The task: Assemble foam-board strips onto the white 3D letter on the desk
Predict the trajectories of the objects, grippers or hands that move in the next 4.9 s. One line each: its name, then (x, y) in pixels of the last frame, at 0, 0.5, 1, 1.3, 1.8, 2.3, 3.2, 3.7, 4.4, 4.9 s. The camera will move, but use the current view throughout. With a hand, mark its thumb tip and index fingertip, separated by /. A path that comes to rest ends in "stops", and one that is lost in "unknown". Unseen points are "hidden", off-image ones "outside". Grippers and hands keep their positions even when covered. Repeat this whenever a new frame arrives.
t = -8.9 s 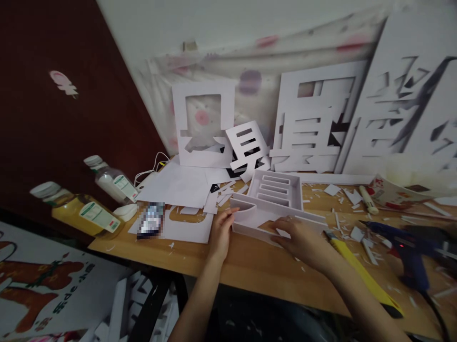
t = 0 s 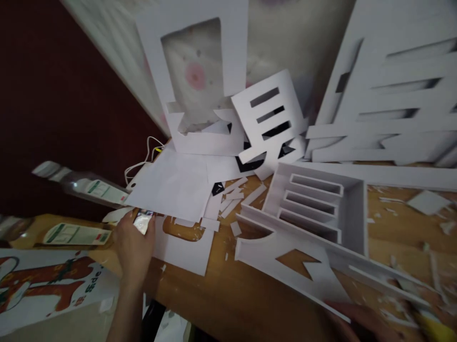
long white foam-board strip: hidden (290, 286) (290, 286) (290, 287) (319, 307) (326, 312) (288, 285) stops
left hand: (155, 217)/(138, 212) (247, 253)/(253, 254) (245, 255)/(254, 251) (251, 270)/(255, 254) (310, 301)/(316, 299) (323, 307)/(323, 309) (234, 243)/(233, 224) (243, 251)/(245, 231) (244, 249)/(243, 231) (247, 252)/(242, 233)

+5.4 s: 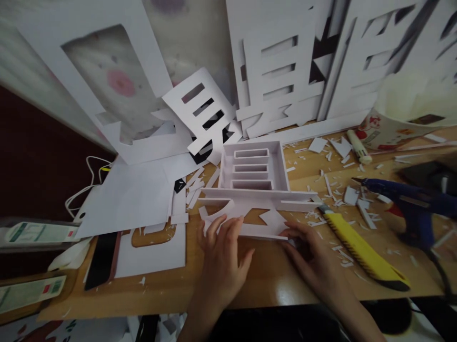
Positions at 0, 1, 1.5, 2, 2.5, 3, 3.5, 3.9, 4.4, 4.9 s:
long white foam-board strip: (250, 235) (262, 236) (261, 237) (261, 237) (262, 237) (274, 237) (245, 236) (231, 232) (248, 234) (247, 233)
left hand: (244, 243)/(243, 222) (251, 239)/(258, 212) (252, 238)/(259, 213) (251, 239)/(259, 212) (251, 240)/(261, 213) (268, 246)/(275, 213) (274, 240)/(288, 214) (267, 247)/(282, 219) (211, 225)/(202, 208) (210, 226)/(208, 207)
right hand: (285, 240)/(285, 225) (288, 241)/(288, 229) (288, 240)/(290, 241) (289, 241)/(296, 247) (296, 255)/(291, 239) (298, 253)/(295, 235) (301, 254)/(293, 233) (289, 246)/(283, 234) (284, 242)/(282, 233) (282, 241)/(284, 243)

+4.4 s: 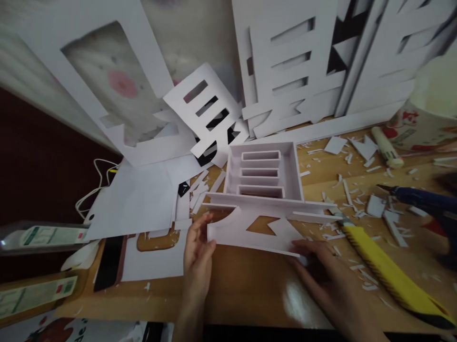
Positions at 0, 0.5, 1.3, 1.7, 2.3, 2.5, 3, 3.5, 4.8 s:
right hand: (294, 257)/(292, 247) (292, 256)/(294, 259) (291, 253)/(291, 255) (292, 253)/(291, 255) (291, 253)/(290, 256) (291, 254)/(289, 256) (291, 256)/(290, 258) (293, 254)/(291, 257) (297, 256)/(294, 251)

